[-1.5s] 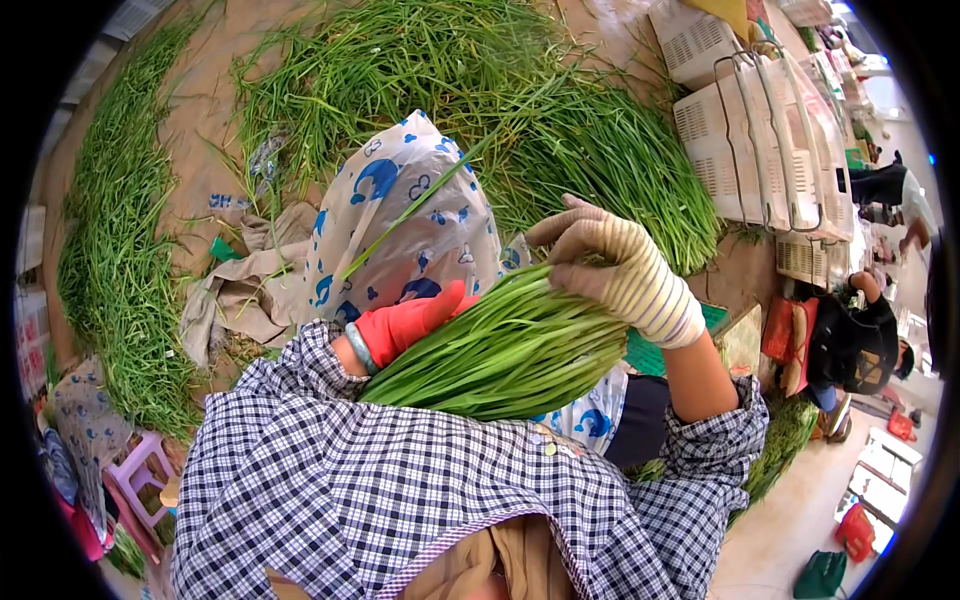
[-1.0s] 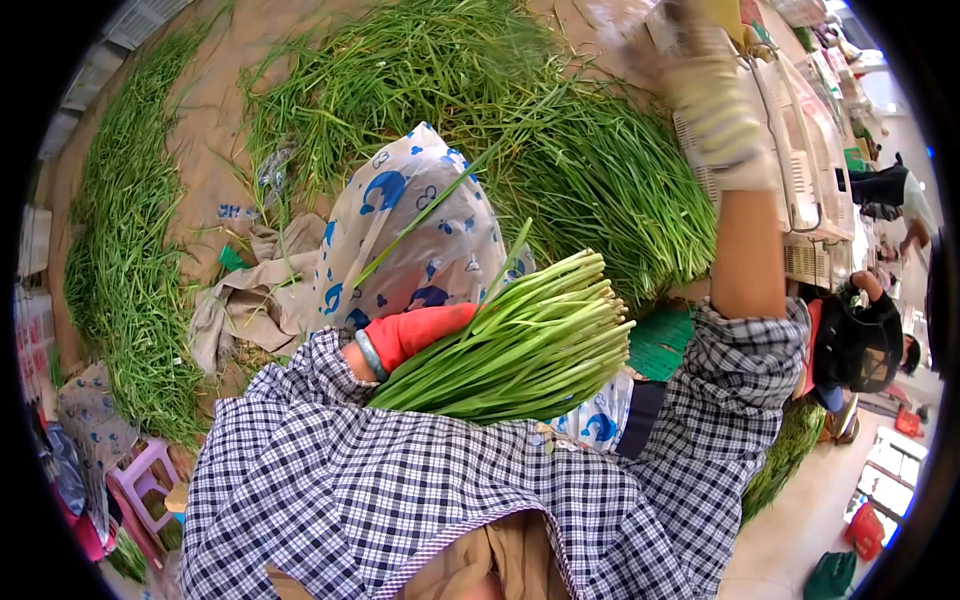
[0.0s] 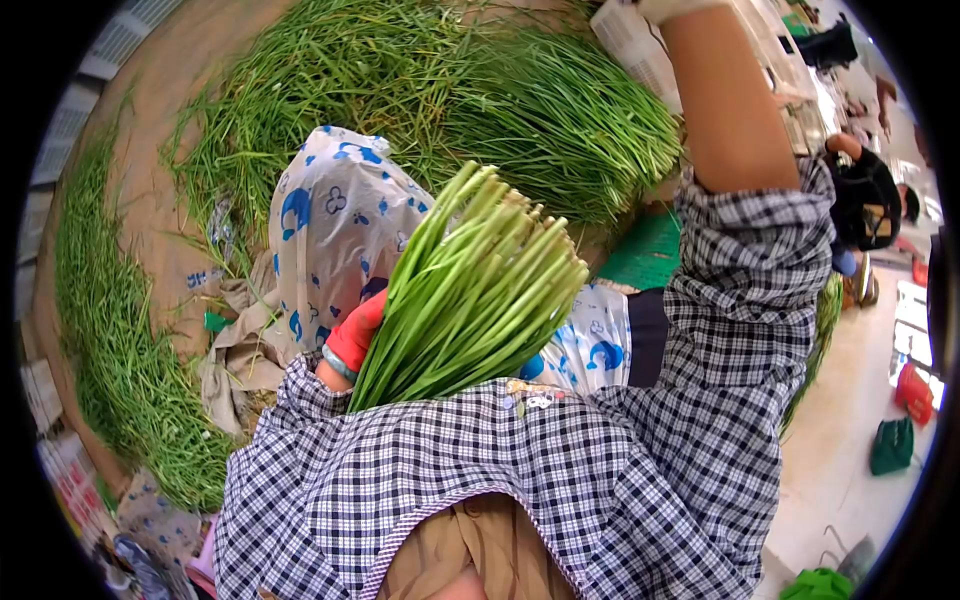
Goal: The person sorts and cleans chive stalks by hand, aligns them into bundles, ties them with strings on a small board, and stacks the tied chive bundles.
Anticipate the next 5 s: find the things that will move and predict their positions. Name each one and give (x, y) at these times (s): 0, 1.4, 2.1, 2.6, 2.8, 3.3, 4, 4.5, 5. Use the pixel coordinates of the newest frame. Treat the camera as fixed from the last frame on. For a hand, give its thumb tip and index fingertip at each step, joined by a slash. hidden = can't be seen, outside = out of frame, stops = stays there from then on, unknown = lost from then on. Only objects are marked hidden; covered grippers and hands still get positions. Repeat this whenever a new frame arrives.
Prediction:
bunch of green chives: (473, 292) (445, 304) (443, 294) stops
left hand: (369, 304)/(438, 279) (371, 280)/(429, 276) (349, 295)/(394, 274) (360, 287)/(412, 273) (359, 285)/(412, 271) (354, 288)/(404, 273) (350, 289)/(398, 270) stops
right hand: outside (479, 256)/(499, 247) (518, 329)/(532, 328) (771, 253)/(763, 238) (737, 107)/(733, 77) (531, 317)/(544, 297) (517, 345)/(522, 340) (575, 114)/(589, 87) (514, 279)/(498, 234)

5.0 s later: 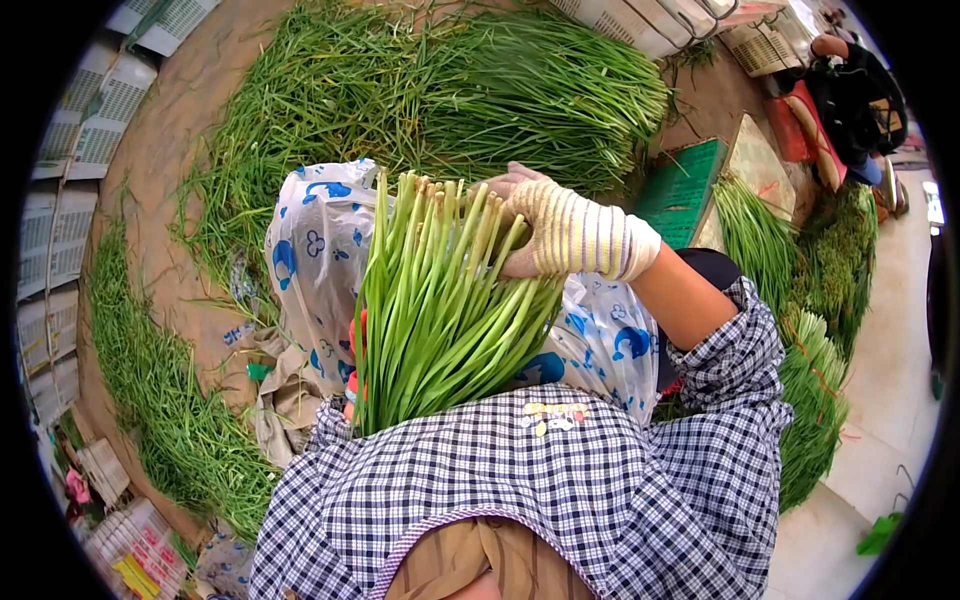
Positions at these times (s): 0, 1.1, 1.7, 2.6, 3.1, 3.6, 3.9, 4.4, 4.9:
bunch of green chives: (442, 300) (452, 299) (435, 304) (438, 351) (529, 276) (688, 135) (651, 156) outside (568, 82)
left hand: (353, 319)/(393, 288) (358, 322)/(396, 289) (368, 331)/(404, 295) (455, 270)/(460, 244) (410, 351)/(438, 290) (399, 221)/(415, 179) (511, 147)/(516, 130) (560, 91)/(638, 138) (517, 146)/(542, 148)
right hand: (500, 276)/(475, 232) (603, 279)/(522, 248) (497, 253)/(462, 209) (507, 241)/(488, 174) (794, 147)/(785, 126) (878, 150)/(883, 142) (877, 171)/(880, 156) outside (549, 188)/(538, 177)

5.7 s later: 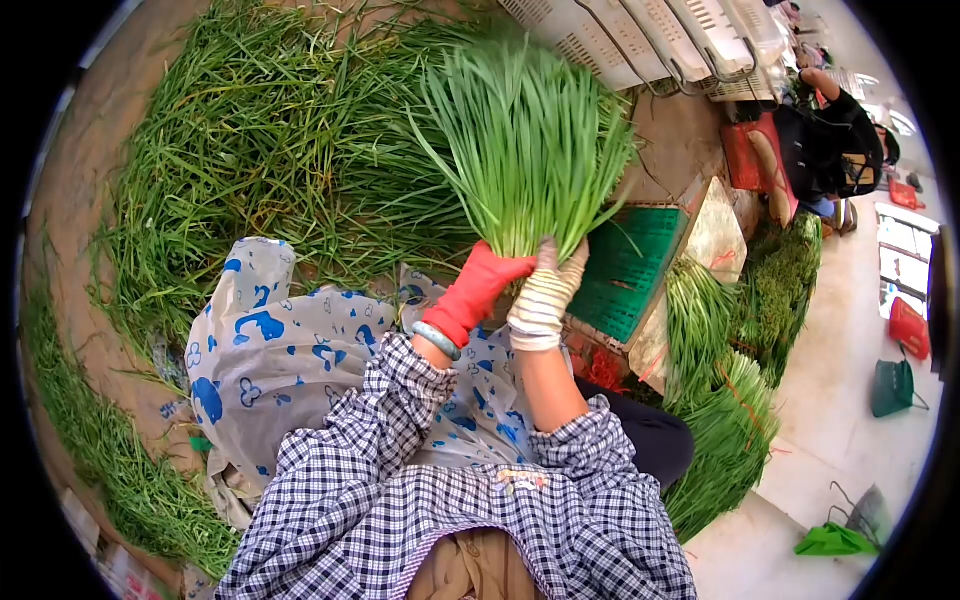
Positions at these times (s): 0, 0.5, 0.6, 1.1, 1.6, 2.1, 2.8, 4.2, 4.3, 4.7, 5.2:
bunch of green chives: (522, 157) (496, 157) (495, 158) (487, 159) (488, 157) (484, 159) (482, 154) (476, 148) (478, 149) (475, 149) (470, 141)
left hand: (532, 257)/(532, 233) (490, 249)/(505, 241) (489, 247)/(512, 237) (496, 250)/(515, 244) (492, 248)/(509, 244) stops
right hand: (544, 234)/(573, 220) (544, 234)/(552, 227) (563, 240)/(580, 232) (536, 250)/(541, 242) (534, 254)/(535, 239) (529, 267)/(530, 254) (517, 252)/(522, 244) (481, 235)/(484, 223) (493, 232)/(505, 225) (510, 227)/(512, 230) (450, 256)/(483, 184)

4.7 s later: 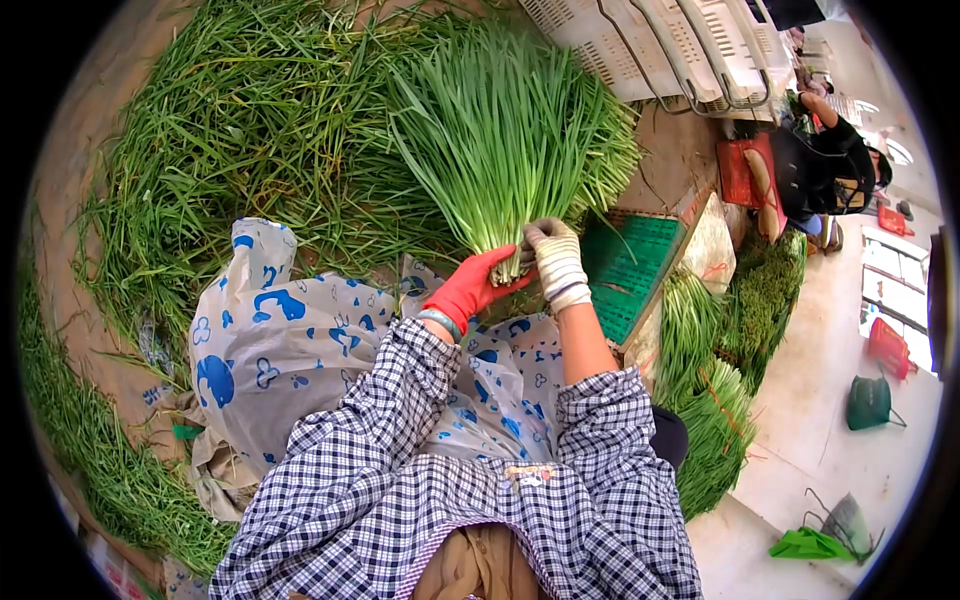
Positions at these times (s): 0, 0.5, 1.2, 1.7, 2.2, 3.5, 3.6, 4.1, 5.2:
bunch of green chives: (495, 147) (491, 138) (504, 156) (503, 155) (545, 143) (498, 147) (499, 150) (492, 149) (500, 161)
left hand: (507, 248)/(520, 245) (510, 251)/(517, 247) (512, 293)/(498, 237) (510, 288)/(513, 247) (532, 272)/(530, 247) (497, 253)/(517, 243) (492, 251)/(515, 243) (488, 250)/(517, 242) (507, 270)/(485, 237)
right hand: (524, 227)/(524, 230) (481, 252)/(521, 185) (538, 228)/(550, 226) (513, 235)/(567, 227) (560, 236)/(565, 228) (502, 238)/(506, 231) (502, 233)/(502, 218) (505, 227)/(506, 222) (222, 272)/(183, 240)

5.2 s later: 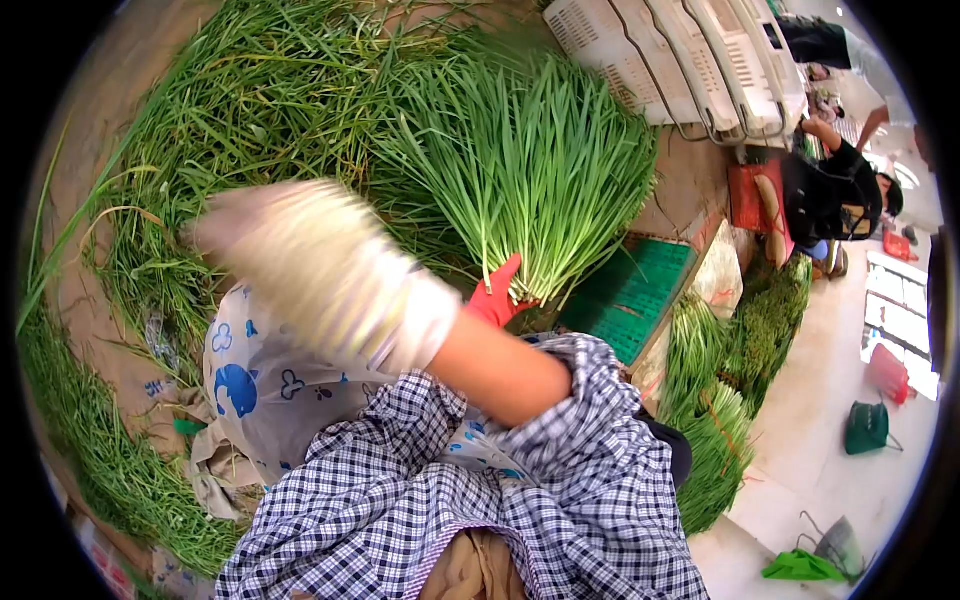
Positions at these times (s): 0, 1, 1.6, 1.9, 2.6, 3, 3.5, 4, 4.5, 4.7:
left hand: (523, 289)/(503, 254) (526, 272)/(539, 268) (526, 269)/(539, 266) (543, 303)/(547, 283) (520, 244)/(541, 258) (512, 246)/(533, 260) (530, 261)/(533, 252) (517, 266)/(527, 271) (531, 269)/(532, 269) (522, 268)/(530, 269)
right hand: (254, 279)/(214, 243) (530, 234)/(541, 227) (531, 234)/(540, 225) (525, 229)/(537, 222) (527, 275)/(529, 268) (515, 265)/(525, 229) (553, 208)/(549, 200) (531, 152)/(518, 146) (506, 112)/(521, 55) (617, 177)/(647, 163)

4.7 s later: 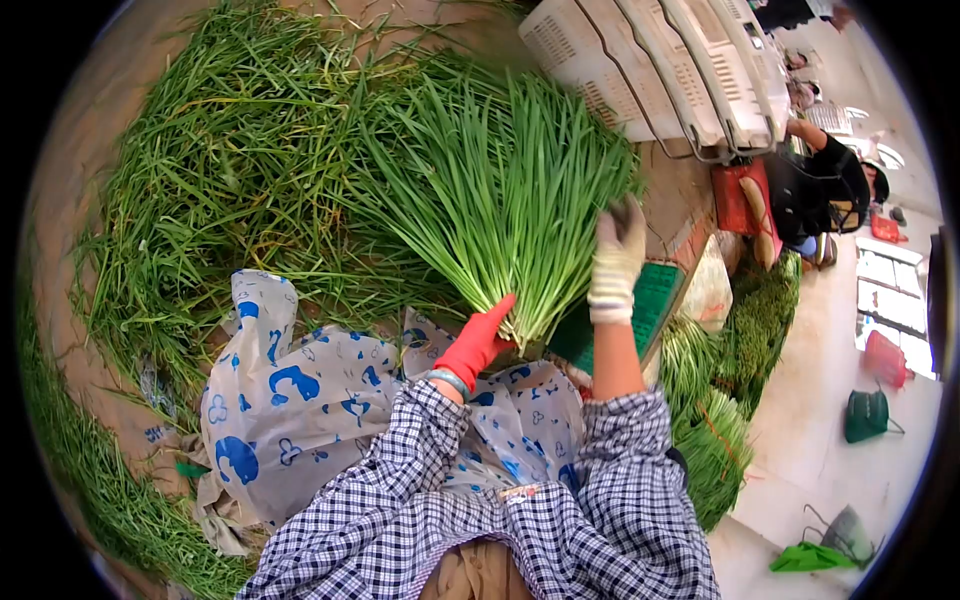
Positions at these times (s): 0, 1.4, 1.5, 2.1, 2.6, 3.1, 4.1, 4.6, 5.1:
bunch of green chives: (498, 210) (527, 207) (518, 202) (530, 203) (560, 375) (365, 506) (379, 557) (379, 582) (379, 590)
left hand: (506, 305)/(514, 303) (526, 312)/(539, 305) (537, 333)/(543, 308) (534, 314)/(543, 313) (430, 539)/(435, 500) (198, 595)/(211, 593) outside outside outside
right hand: (598, 213)/(629, 194) (549, 308)/(568, 289) (547, 307)/(560, 291) (546, 317)/(539, 308) (652, 350)/(652, 321) (658, 351)/(652, 328) (419, 543)/(400, 495) (431, 554)/(409, 536) (410, 575)/(397, 564)

